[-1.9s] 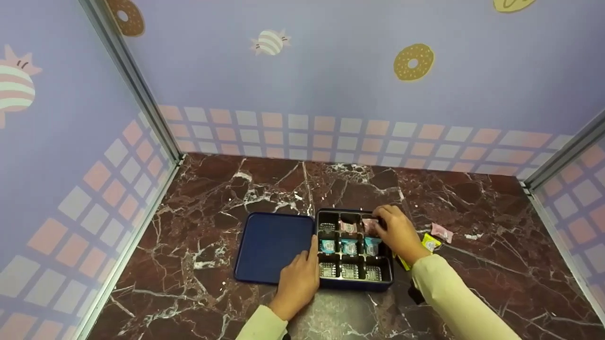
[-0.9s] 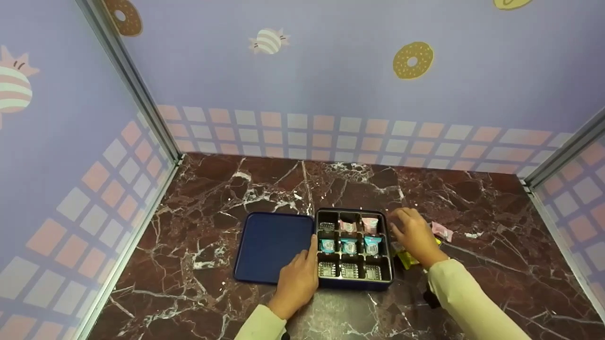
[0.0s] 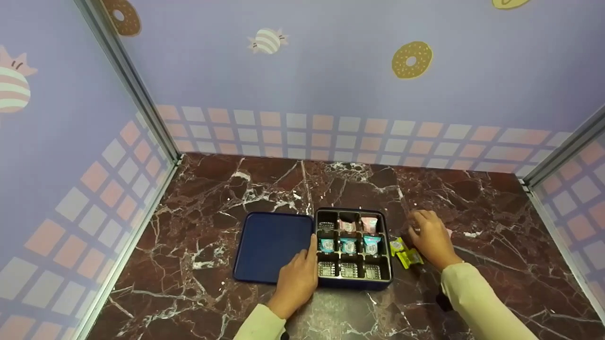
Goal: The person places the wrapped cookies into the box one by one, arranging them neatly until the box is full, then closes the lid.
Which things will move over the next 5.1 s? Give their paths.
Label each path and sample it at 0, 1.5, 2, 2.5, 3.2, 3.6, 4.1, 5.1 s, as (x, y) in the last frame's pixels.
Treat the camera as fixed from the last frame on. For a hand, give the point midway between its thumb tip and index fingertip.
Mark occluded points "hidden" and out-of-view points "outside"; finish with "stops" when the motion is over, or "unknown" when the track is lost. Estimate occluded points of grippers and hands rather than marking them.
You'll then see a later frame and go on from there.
pink wrapped cookie: (448, 232) hidden hidden (434, 230) (430, 226) (422, 221) (414, 220) (397, 218)
right hand: (405, 219) (428, 222) (430, 224) (429, 225) (424, 218) (420, 216) (413, 215) (395, 215)

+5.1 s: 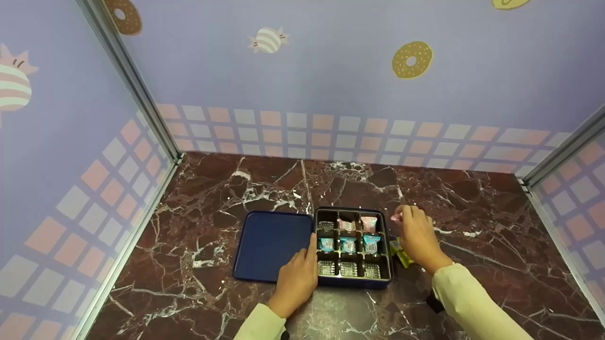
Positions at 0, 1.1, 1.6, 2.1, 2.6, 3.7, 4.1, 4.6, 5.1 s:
pink wrapped cookie: (397, 217) (376, 216) (368, 217) (359, 215) (352, 214) (338, 214) (331, 214) (326, 215) (328, 223)
right hand: (395, 214) (373, 211) (365, 211) (356, 214) (349, 214) (336, 210) (327, 212) stops

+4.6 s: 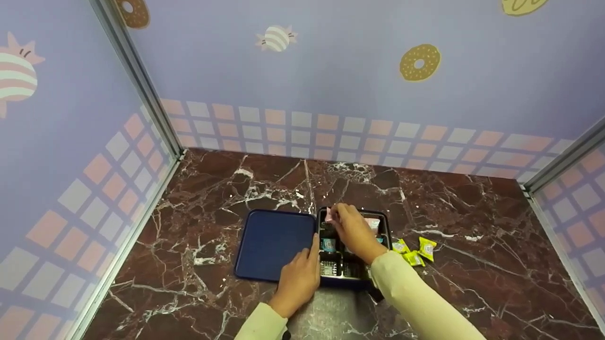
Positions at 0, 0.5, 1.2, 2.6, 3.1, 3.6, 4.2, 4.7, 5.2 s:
right hand: (328, 214) (330, 216) (340, 218) (374, 219) (387, 221) (395, 227) (397, 236) (394, 240) (393, 241)

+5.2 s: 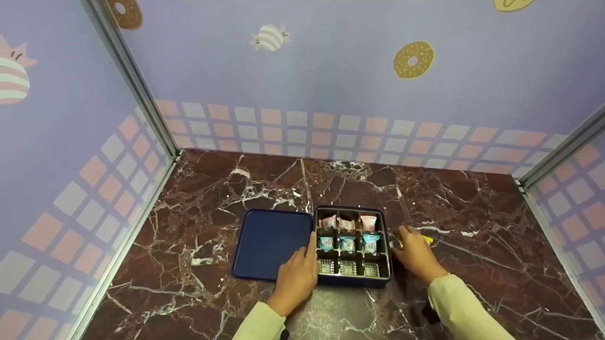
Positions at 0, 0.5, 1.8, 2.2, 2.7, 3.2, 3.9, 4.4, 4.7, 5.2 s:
yellow wrapped cookie: (396, 244) (396, 244) (397, 236) (392, 238) (384, 243) (375, 256) (373, 263) stops
right hand: (389, 238) (390, 239) (393, 230) (388, 233) (379, 237) (370, 247) (367, 258) (370, 257) (373, 250) (388, 237)

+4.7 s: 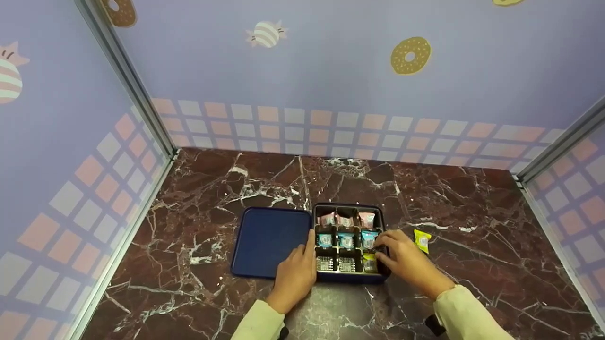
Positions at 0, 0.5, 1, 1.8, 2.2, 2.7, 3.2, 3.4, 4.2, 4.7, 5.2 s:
yellow wrapped cookie: (408, 254) (408, 254) (408, 254) (405, 255) (405, 252) (405, 252) (404, 252) (404, 252) (401, 247) (400, 242) (399, 239)
right hand: (372, 246) (387, 233) (398, 237) (404, 249) (403, 253) (401, 252) (402, 250) (401, 250) (398, 246) (396, 239) (395, 236)

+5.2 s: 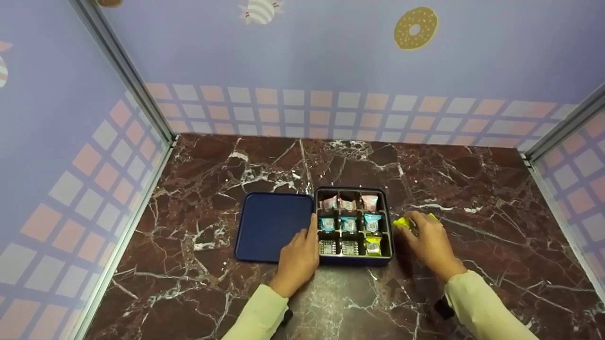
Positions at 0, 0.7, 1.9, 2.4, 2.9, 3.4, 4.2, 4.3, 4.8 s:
yellow wrapped cookie: (403, 224) (399, 221) (387, 225) (380, 229) (376, 232) (369, 236) (360, 242) stops
right hand: (399, 219) (394, 216) (381, 221) (373, 225) (368, 228) (361, 232) (350, 238) stops

